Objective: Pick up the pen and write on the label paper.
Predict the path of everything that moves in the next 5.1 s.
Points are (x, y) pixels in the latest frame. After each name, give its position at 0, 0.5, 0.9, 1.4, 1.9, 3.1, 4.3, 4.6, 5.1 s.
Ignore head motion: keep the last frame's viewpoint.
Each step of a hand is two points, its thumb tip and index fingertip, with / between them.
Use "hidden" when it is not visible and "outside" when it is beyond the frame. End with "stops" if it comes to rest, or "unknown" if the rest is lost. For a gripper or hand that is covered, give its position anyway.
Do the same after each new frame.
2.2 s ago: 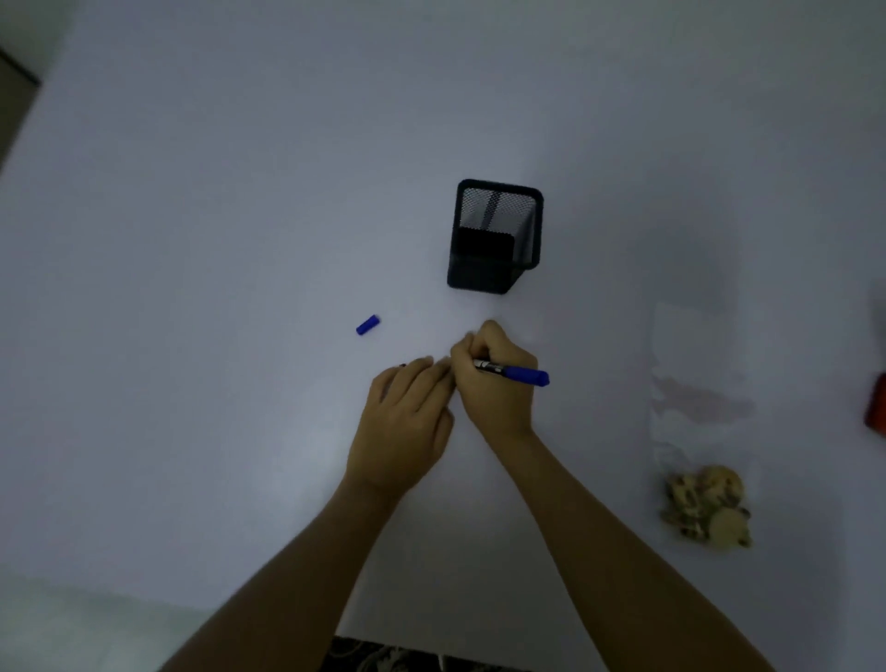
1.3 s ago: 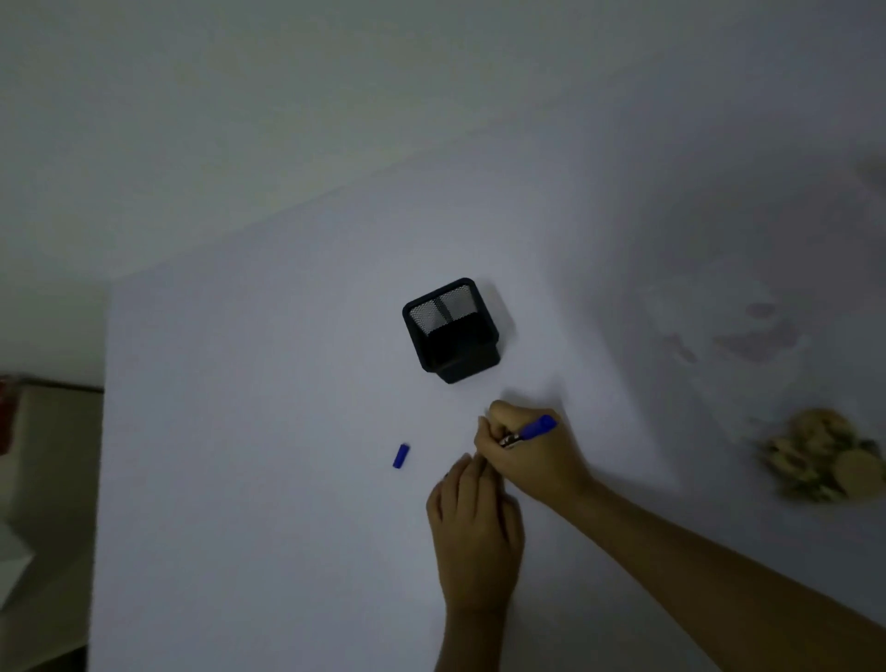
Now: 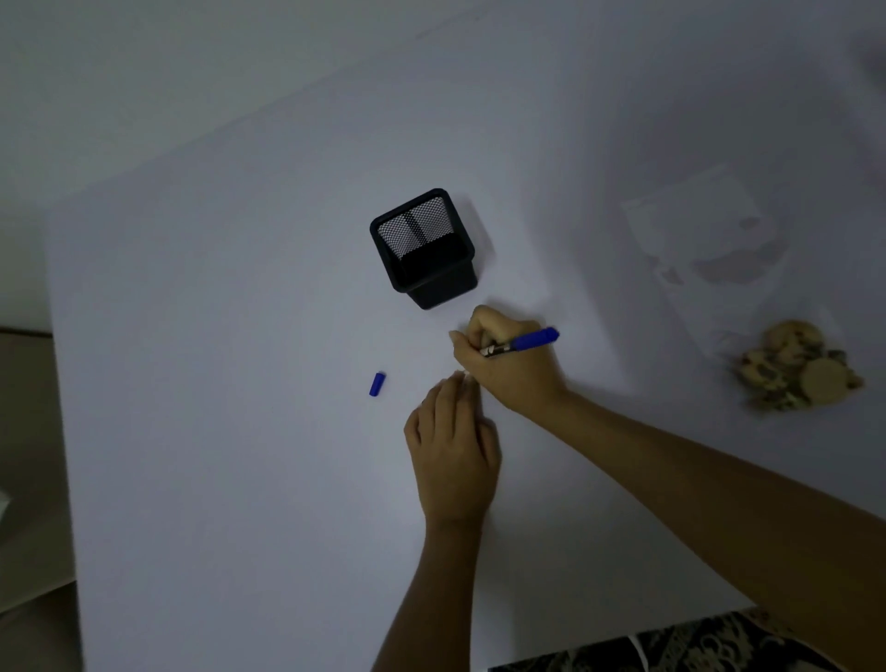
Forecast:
blue marker pen: (516, 344) (506, 324) (505, 324) (509, 320) (508, 320) (551, 269) (433, 170) hidden hidden
small blue pen cap: (377, 384) (377, 384) (377, 384) (377, 384) (377, 384) (377, 384) (271, 292) (227, 298) (373, 259)
left hand: (477, 416)/(469, 386) (476, 414)/(465, 385) (476, 412)/(466, 384) (475, 413)/(464, 384) (473, 414)/(464, 385) (473, 404)/(466, 390) (258, 322)/(260, 302) (190, 335)/(212, 295) (95, 305)/(101, 236)
right hand: (451, 335)/(478, 351) (461, 339)/(487, 349) (465, 341)/(487, 350) (469, 330)/(488, 344) (475, 331)/(495, 344) (503, 291)/(522, 305) (337, 227)/(289, 255) (243, 243)/(222, 254) (142, 173)/(174, 237)

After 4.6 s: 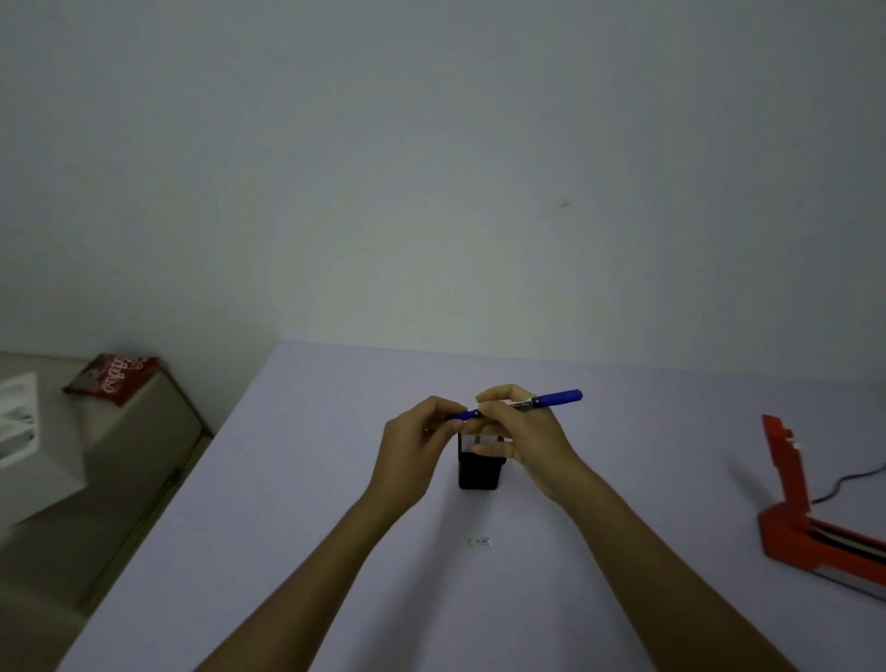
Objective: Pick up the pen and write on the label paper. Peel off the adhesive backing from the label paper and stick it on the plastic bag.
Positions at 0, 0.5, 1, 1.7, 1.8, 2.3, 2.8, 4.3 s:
blue marker pen: (523, 405) (534, 394) (510, 434) (483, 442) stops
small blue pen cap: (460, 416) (477, 435) (490, 448) hidden hidden hidden hidden hidden
small white label: (478, 542) (478, 542) (478, 542) (486, 544) (486, 545) (488, 543) (485, 543) (452, 311)
left hand: (457, 418)/(464, 413) (474, 404)/(482, 396) (447, 468)/(447, 465) (482, 539)/(472, 524) (482, 545)/(472, 528) (479, 546)/(474, 536) (476, 542)/(478, 536) (448, 319)/(447, 309)
right hand: (480, 406)/(474, 406) (487, 390)/(490, 401) (502, 433)/(493, 448) (534, 422)/(531, 439) (537, 454)/(536, 466) (494, 545)/(496, 537) (496, 545)/(499, 546) (459, 316)/(451, 308)

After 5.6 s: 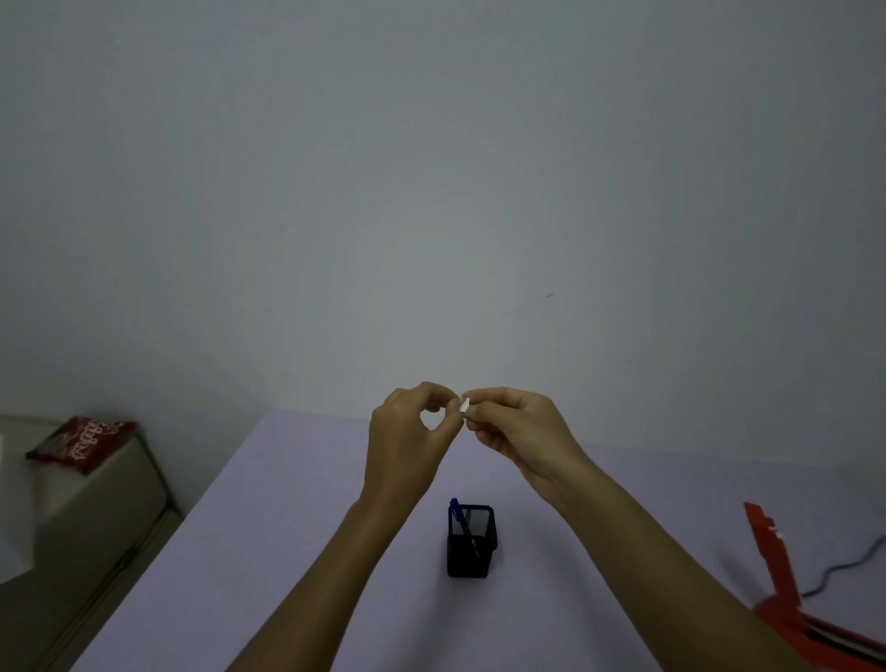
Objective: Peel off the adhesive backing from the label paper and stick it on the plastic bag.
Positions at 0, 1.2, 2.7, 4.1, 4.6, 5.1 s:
small white label: (464, 406) (443, 491) (692, 608) (676, 624) stops
white label backing strip: (465, 407) (466, 658) stops
left hand: (460, 401)/(458, 401) (428, 475)/(430, 481) (637, 609)/(636, 613) (627, 633)/(622, 640) (627, 633)/(613, 632) (634, 643)/(616, 638)
right hand: (470, 409)/(463, 400) (481, 595)/(479, 607) (678, 622)/(676, 631) (651, 641)/(669, 657) (639, 637)/(664, 649) (644, 638)/(674, 644)

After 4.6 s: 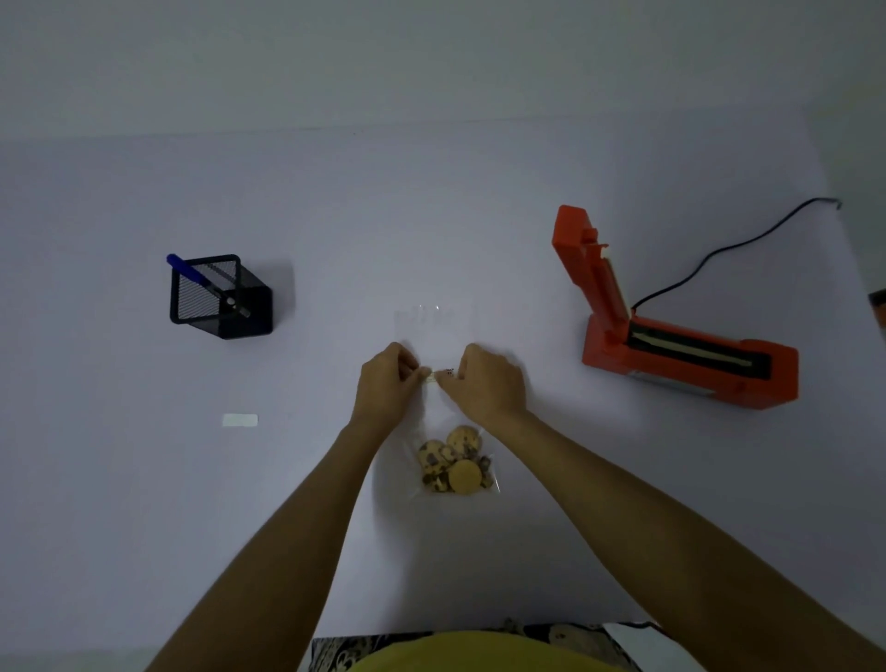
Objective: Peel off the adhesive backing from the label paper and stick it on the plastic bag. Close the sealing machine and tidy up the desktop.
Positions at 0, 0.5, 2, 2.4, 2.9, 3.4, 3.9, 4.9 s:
small white label: (431, 376) (436, 379) (437, 379) (435, 378) (413, 367) (413, 367) (380, 192) hidden
clear plastic bag of wooden pieces: (447, 424) (447, 424) (447, 424) (447, 424) (447, 424) (435, 398) (399, 256) (427, 270)
left hand: (427, 366)/(414, 366) (431, 375)/(415, 372) (425, 369)/(416, 368) (425, 370)/(415, 367) (366, 383)/(369, 379) (386, 386)/(380, 376) (359, 254)/(346, 233) (437, 265)/(416, 230)
right hand: (436, 370)/(464, 375) (446, 368)/(473, 372) (456, 375)/(472, 367) (457, 375)/(470, 366) (465, 367)/(484, 364) (464, 391)/(465, 383) (422, 251)/(428, 246) (470, 328)/(478, 300)

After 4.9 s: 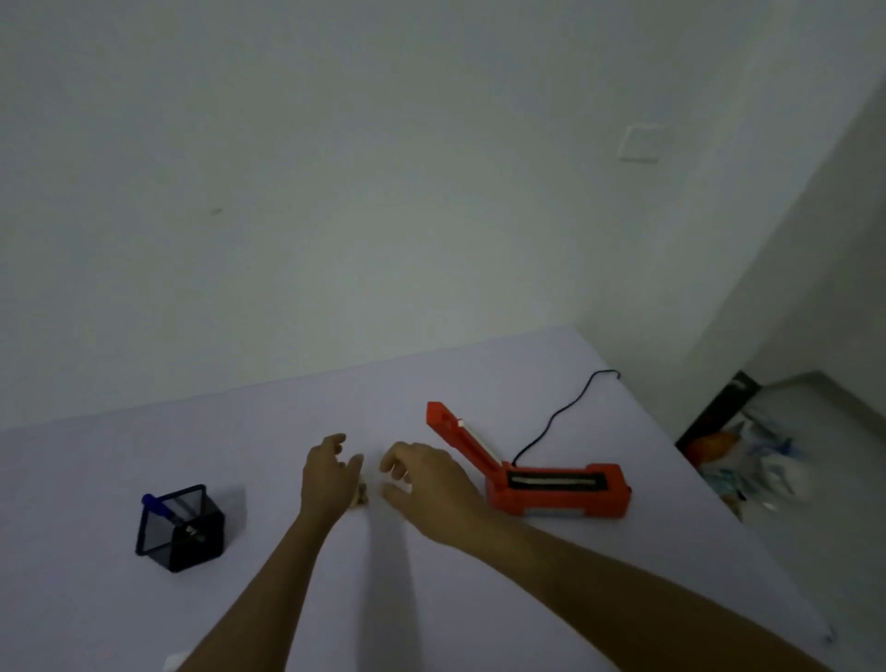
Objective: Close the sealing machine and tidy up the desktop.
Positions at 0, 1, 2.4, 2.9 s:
orange heat sealing machine: (556, 490) (553, 487) (498, 438) (462, 397)
left hand: (359, 455)/(342, 436) (469, 466)/(452, 439) (484, 465)/(476, 417) (447, 422)/(439, 380)
right hand: (379, 479)/(383, 463) (624, 505)/(616, 483) (558, 445)/(543, 410) (515, 396)/(501, 367)

